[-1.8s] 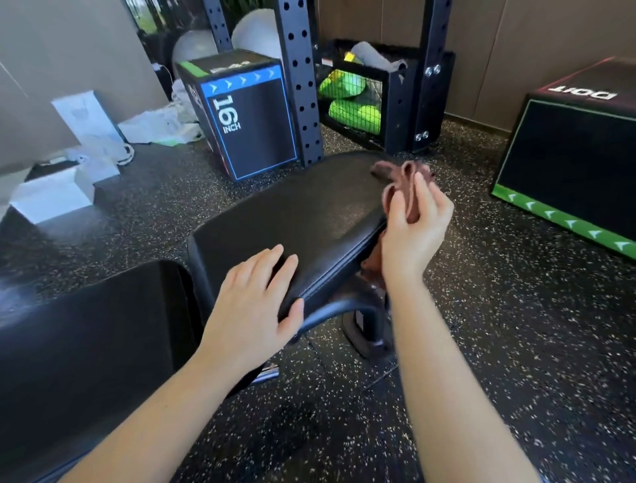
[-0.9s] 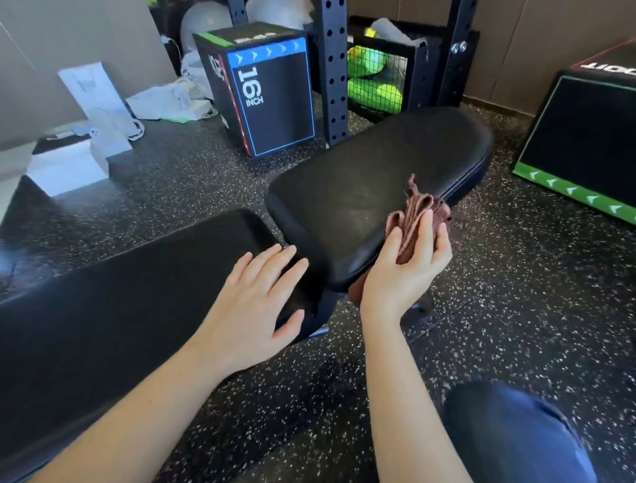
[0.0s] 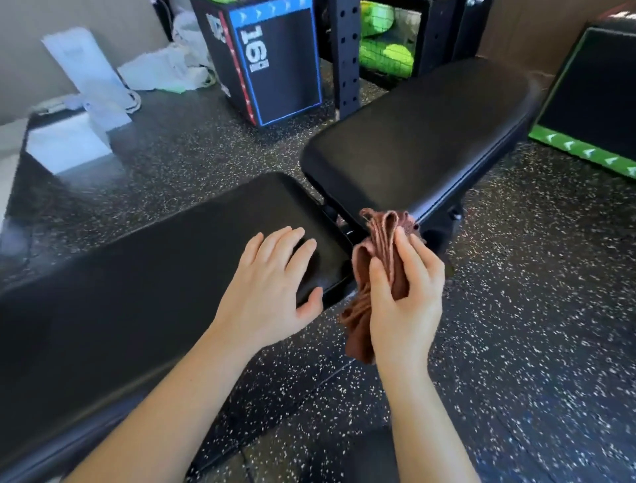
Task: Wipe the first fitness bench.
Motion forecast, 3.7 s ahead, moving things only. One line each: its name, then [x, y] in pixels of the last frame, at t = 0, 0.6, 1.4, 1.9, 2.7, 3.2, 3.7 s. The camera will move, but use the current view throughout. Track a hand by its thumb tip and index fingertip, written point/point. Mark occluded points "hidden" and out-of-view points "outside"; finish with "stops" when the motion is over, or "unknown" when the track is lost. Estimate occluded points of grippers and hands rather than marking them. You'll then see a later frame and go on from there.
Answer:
brown cleaning cloth: [381, 267] [349, 275] [315, 302] [309, 297] [236, 346] [233, 354] [196, 374]
left hand: [315, 288]/[304, 249] [302, 303]/[289, 256] [218, 373]/[246, 322] [220, 372]/[246, 319] [113, 436]/[145, 372] [102, 443]/[137, 377] [84, 450]/[133, 379]
right hand: [375, 263]/[396, 231] [343, 270]/[360, 240] [301, 295]/[340, 280] [292, 291]/[321, 272] [213, 350]/[243, 328] [206, 353]/[251, 336] [165, 371]/[211, 352]

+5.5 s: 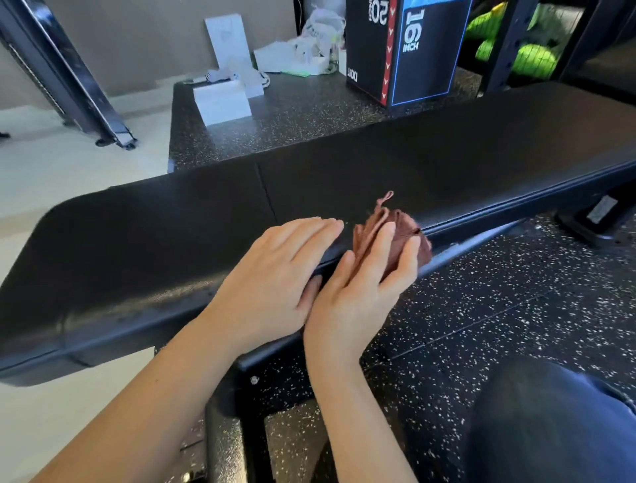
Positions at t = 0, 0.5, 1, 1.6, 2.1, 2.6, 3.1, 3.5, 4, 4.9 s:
brown cleaning cloth: hidden [301, 308] [262, 257] [145, 287] [24, 325] [9, 321] [135, 299] [340, 233] [334, 230] hidden
left hand: [316, 275]/[332, 225] [259, 299]/[269, 253] [118, 324]/[123, 282] [22, 349]/[29, 299] outside outside [28, 325]/[35, 273] [271, 240]/[266, 211] [290, 251]/[272, 224] unknown

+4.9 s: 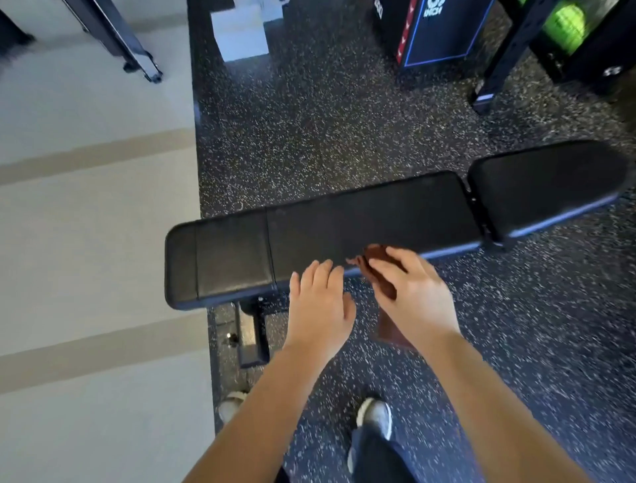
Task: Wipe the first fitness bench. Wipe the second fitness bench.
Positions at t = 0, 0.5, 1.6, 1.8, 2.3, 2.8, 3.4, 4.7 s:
brown cleaning cloth: [385, 284] [515, 355] hidden hidden hidden hidden hidden outside
left hand: [343, 294]/[336, 268] [446, 343]/[433, 306] unknown
right hand: [379, 290]/[376, 266] [496, 354]/[510, 315] unknown

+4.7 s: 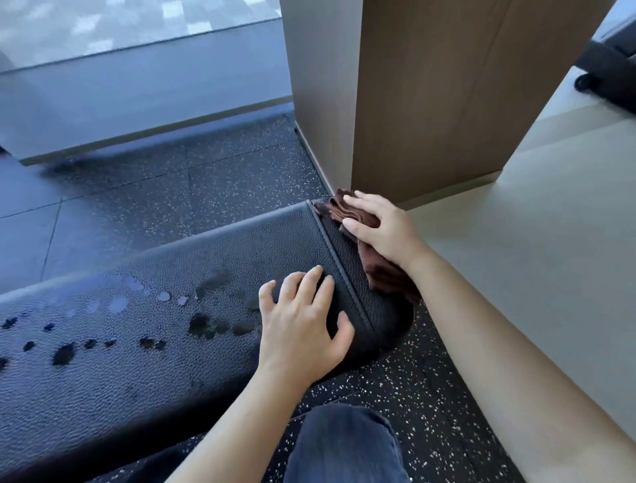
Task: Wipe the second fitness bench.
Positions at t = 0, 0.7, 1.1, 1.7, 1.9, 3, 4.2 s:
brown cleaning cloth: [370, 244] [405, 278] [376, 230] [362, 293] [338, 305] [333, 308] [274, 299]
left hand: [340, 315]/[326, 291] [340, 314]/[325, 286] [339, 313]/[326, 287] [339, 316]/[322, 290] [292, 336]/[278, 304] [289, 344]/[262, 313] [218, 359]/[199, 324]
right hand: [342, 225]/[342, 199] [384, 258]/[378, 236] [356, 213]/[351, 201] [344, 287]/[347, 255] [321, 304]/[316, 273] [316, 314]/[308, 285] [247, 286]/[246, 258]

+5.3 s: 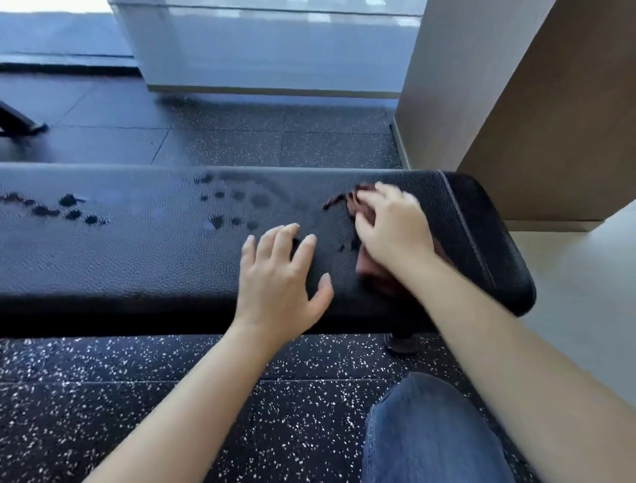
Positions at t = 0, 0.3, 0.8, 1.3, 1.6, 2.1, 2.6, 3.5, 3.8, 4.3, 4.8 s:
brown cleaning cloth: [378, 237] [370, 243] [363, 204] [347, 202] [356, 249] [333, 205] [315, 205] [297, 266] [296, 267] [225, 270] [213, 267]
left hand: [322, 275]/[304, 247] [300, 291]/[281, 260] [298, 288]/[280, 255] [297, 290]/[280, 257] [297, 291]/[280, 258] [295, 290]/[281, 261] [231, 281]/[222, 252] [223, 279]/[223, 254] [223, 279]/[220, 257] [161, 286]/[170, 258] [154, 285]/[171, 261]
right hand: [360, 210]/[360, 188] [341, 224]/[347, 198] [333, 176]/[339, 159] [316, 176]/[325, 156] [316, 231]/[324, 193] [309, 184]/[313, 165] [281, 182]/[288, 162] [257, 245]/[264, 209] [257, 250]/[266, 217] [188, 244]/[208, 213] [172, 258]/[205, 226]

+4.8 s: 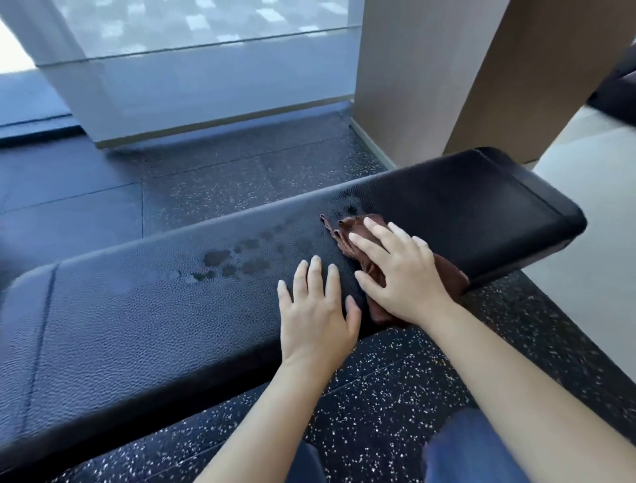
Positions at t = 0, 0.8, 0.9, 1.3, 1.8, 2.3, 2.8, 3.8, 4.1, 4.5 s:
brown cleaning cloth: [390, 269] [359, 224] [347, 210] [362, 234] [380, 261] [326, 267] [332, 290] [263, 314] [258, 231] [261, 288]
left hand: [346, 302]/[327, 283] [345, 301]/[325, 276] [346, 302]/[326, 277] [344, 302]/[324, 276] [338, 305]/[321, 288] [280, 326]/[269, 298] [281, 327]/[267, 296] [210, 344]/[203, 318] [208, 342]/[200, 315] [196, 345]/[200, 318]
right hand: [357, 273]/[353, 243] [325, 218]/[319, 198] [317, 202]/[312, 183] [329, 224]/[323, 205] [348, 255]/[341, 227] [292, 261]/[287, 233] [296, 288]/[289, 263] [218, 319]/[222, 292] [221, 222]/[222, 203] [214, 284]/[215, 257]

